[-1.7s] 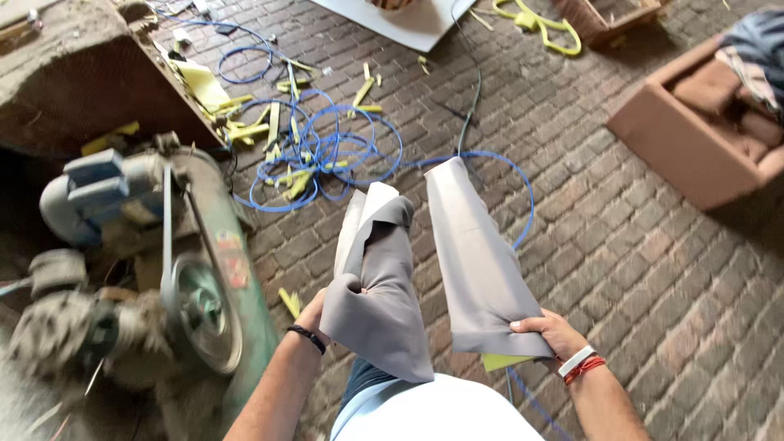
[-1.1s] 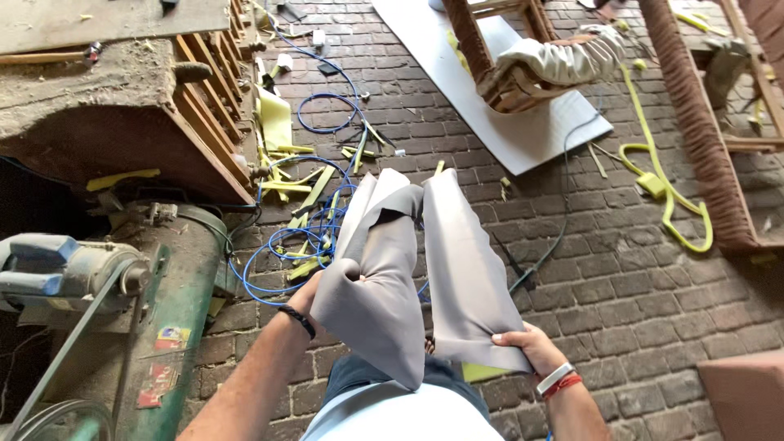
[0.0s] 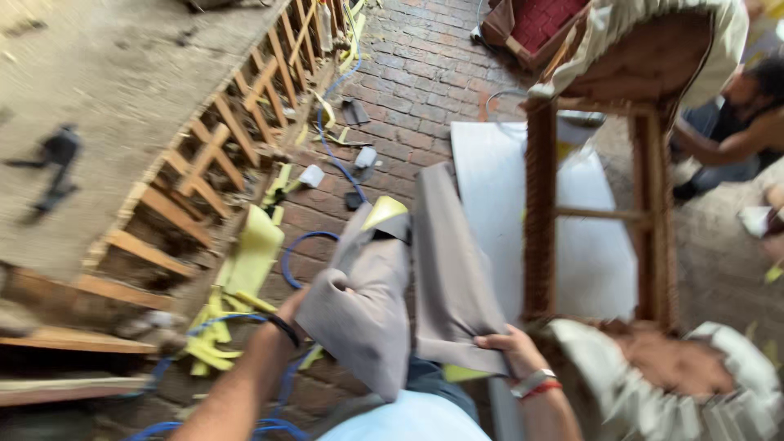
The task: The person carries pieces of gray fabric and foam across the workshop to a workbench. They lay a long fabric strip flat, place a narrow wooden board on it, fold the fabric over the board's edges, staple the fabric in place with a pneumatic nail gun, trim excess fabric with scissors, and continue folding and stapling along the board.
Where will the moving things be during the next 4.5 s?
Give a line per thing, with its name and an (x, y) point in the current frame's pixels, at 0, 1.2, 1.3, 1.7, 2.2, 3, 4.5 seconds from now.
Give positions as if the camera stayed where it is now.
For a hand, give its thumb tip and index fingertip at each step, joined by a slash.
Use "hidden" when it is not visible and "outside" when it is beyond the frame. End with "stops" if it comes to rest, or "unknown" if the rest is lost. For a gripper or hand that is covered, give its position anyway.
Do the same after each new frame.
long padded board covered in gray fabric: (453, 272) (487, 3) outside outside outside outside outside
bundle of gray fabric and yellow foam board: (365, 288) outside outside outside outside outside outside
left hand: (350, 286)/(357, 295) outside outside outside outside outside outside
right hand: (476, 339)/(474, 330) (497, 34)/(496, 38) (500, 19)/(498, 22) outside outside outside outside

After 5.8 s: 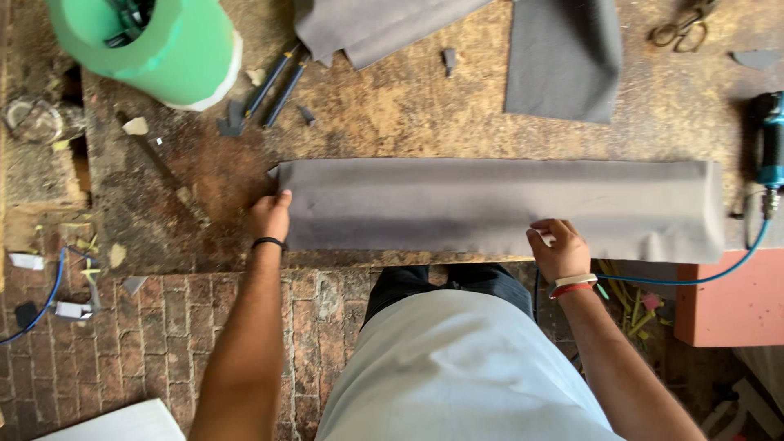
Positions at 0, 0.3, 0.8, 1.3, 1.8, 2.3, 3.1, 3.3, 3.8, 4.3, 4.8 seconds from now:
long padded board covered in gray fabric: (496, 208) (495, 204) (485, 207) (465, 209) (497, 204) (477, 199) (490, 198) (497, 202) (515, 201) (503, 198) (507, 198)
left hand: (287, 184)/(281, 192) (280, 184)/(276, 191) (399, 198)/(397, 178) (447, 214)/(431, 171) (501, 199)/(470, 167) (487, 199)/(463, 168) (467, 193)/(451, 166) (491, 221)/(478, 192) (289, 153)/(259, 167) (287, 149)/(273, 153) (298, 181)/(286, 176)
right hand: (528, 233)/(532, 224) (477, 243)/(486, 200) (479, 241)/(488, 205) (673, 226)/(695, 216) (739, 183)/(751, 184) (690, 195)/(685, 187) (679, 196)/(685, 182) (543, 218)/(535, 199) (493, 222)/(498, 181) (504, 223)/(511, 182) (503, 214)/(510, 178)

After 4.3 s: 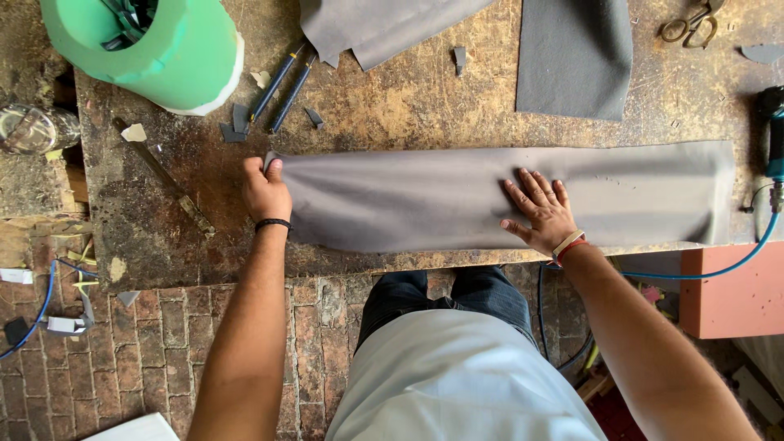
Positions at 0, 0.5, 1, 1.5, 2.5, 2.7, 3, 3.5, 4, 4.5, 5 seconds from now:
long padded board covered in gray fabric: (500, 198) (504, 198) (482, 199) (490, 185) (480, 181) (512, 172) (534, 174) (524, 176) (526, 171) (514, 173) (528, 172)
blue pneumatic staple gun: (773, 135) (773, 135) (773, 135) (773, 135) (722, 102) (562, 154) (513, 171) stops
left hand: (277, 156)/(263, 161) (290, 188)/(277, 184) (315, 195)/(283, 183) (219, 185)/(223, 169) (309, 218)/(291, 213) (305, 196)/(304, 211) (317, 204)/(316, 208) (335, 185)/(335, 193) (353, 194)/(348, 186) (337, 204)/(353, 198) (353, 191)/(379, 202)
right hand: (502, 224)/(507, 181) (500, 214)/(506, 177) (641, 195)/(693, 178) outside/(771, 147) (693, 151)/(720, 120) (562, 196)/(567, 165) (516, 203)/(515, 175) (366, 243)/(348, 174) (347, 210)/(364, 184) (349, 195)/(360, 211) (364, 184)/(369, 200)

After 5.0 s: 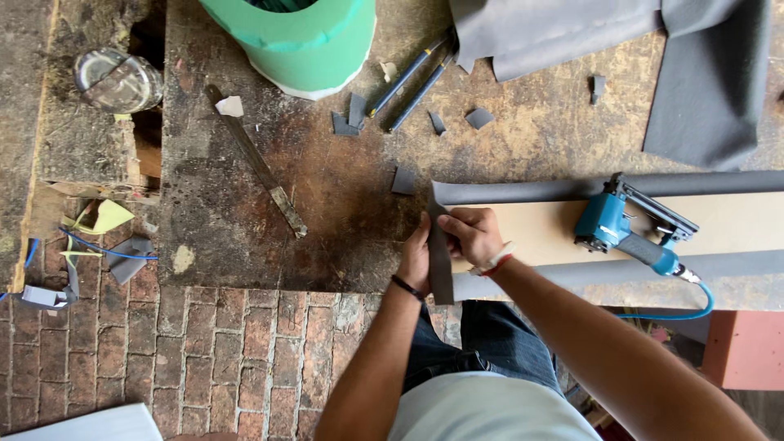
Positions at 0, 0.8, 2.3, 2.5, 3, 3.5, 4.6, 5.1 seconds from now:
long padded board covered in gray fabric: (637, 233) (662, 230) (655, 215) (664, 212) (663, 207) (666, 203) (686, 202) (658, 209)
blue pneumatic staple gun: (632, 227) (601, 217) (569, 199) (576, 198) (576, 198) (576, 184) (486, 201) (602, 232)
left hand: (421, 215)/(447, 230) (450, 217)/(432, 182) (417, 174)/(448, 176) (400, 170)/(439, 163) (422, 202)/(463, 203) (455, 203)/(442, 183) (479, 206)/(447, 174) (466, 217)/(440, 189)
right hand: (444, 213)/(445, 229) (580, 232)/(595, 190) (551, 220)/(565, 185) (466, 226)/(469, 238) (445, 221)/(458, 232) (550, 221)/(585, 176) (496, 213)/(509, 210) (577, 237)/(584, 239)

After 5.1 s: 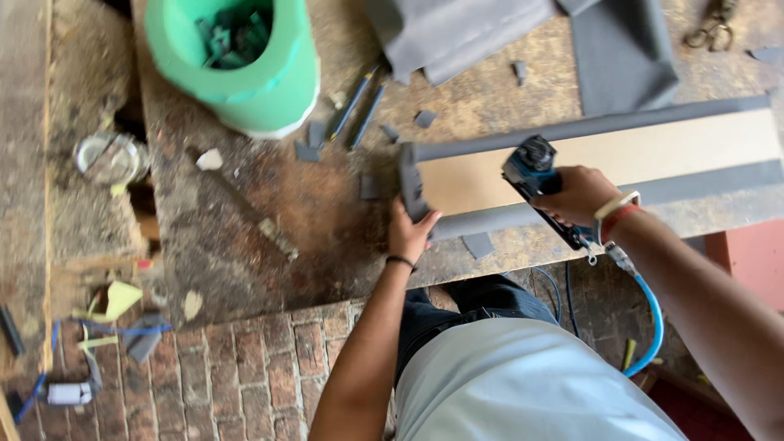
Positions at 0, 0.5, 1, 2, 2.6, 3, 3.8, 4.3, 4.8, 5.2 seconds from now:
long padded board covered in gray fabric: (600, 162) (524, 180) (573, 175) (558, 193) (563, 177) (591, 162) (565, 171) (528, 174) (505, 184) (489, 188)
blue pneumatic staple gun: (549, 190) (750, 203) outside outside outside outside outside outside outside (765, 146)
left hand: (439, 212)/(410, 194) (376, 204)/(349, 191) (690, 188)/(701, 129) (670, 169)/(669, 168) (685, 165)/(652, 177) (722, 138)/(695, 154) (688, 152)/(678, 167) (654, 159)/(641, 169) (656, 162)/(644, 169) (671, 158)/(658, 167)
right hand: (535, 202)/(543, 203) (719, 223)/(743, 197) (748, 175)/(760, 157) (656, 195)/(647, 195) (670, 199)/(673, 195) (697, 155)/(645, 151) (725, 181)/(683, 163) (742, 173)/(768, 158) (761, 184)/(751, 182) (724, 160)/(727, 167)

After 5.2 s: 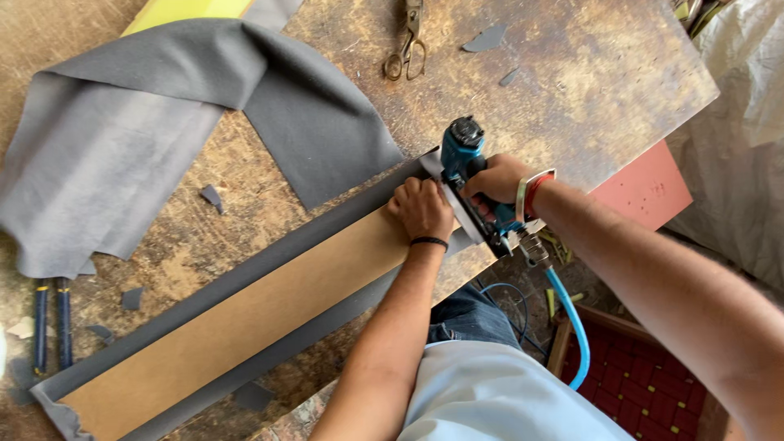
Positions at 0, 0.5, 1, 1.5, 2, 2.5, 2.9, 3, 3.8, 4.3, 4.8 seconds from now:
long padded board covered in gray fabric: (251, 312) (246, 317) (256, 313) (260, 310) (271, 305) (255, 307) (253, 312) (248, 311) (248, 313) (248, 305) (245, 294)
blue pneumatic staple gun: (475, 181) (496, 195) (534, 169) (524, 169) (524, 169) (524, 169) (525, 163) (525, 160) (483, 226) (508, 201) (511, 125)
left hand: (437, 183)/(432, 192) (445, 197)/(435, 202) (462, 237)/(448, 217) (449, 223)/(435, 224) (455, 215)/(445, 233) (453, 221)/(437, 232) (438, 227)/(429, 239) (439, 226)/(431, 238) (451, 219)/(443, 233) (445, 219)/(437, 234) (424, 214)/(418, 220)
right hand: (463, 190)/(469, 194) (476, 200)/(488, 209) (515, 191)/(532, 154) (460, 232)/(459, 219) (460, 236)/(458, 229) (447, 216)/(449, 209) (490, 194)/(520, 161) (494, 192)/(530, 149) (475, 228)/(478, 235) (492, 196)/(494, 199) (491, 144)/(490, 125)

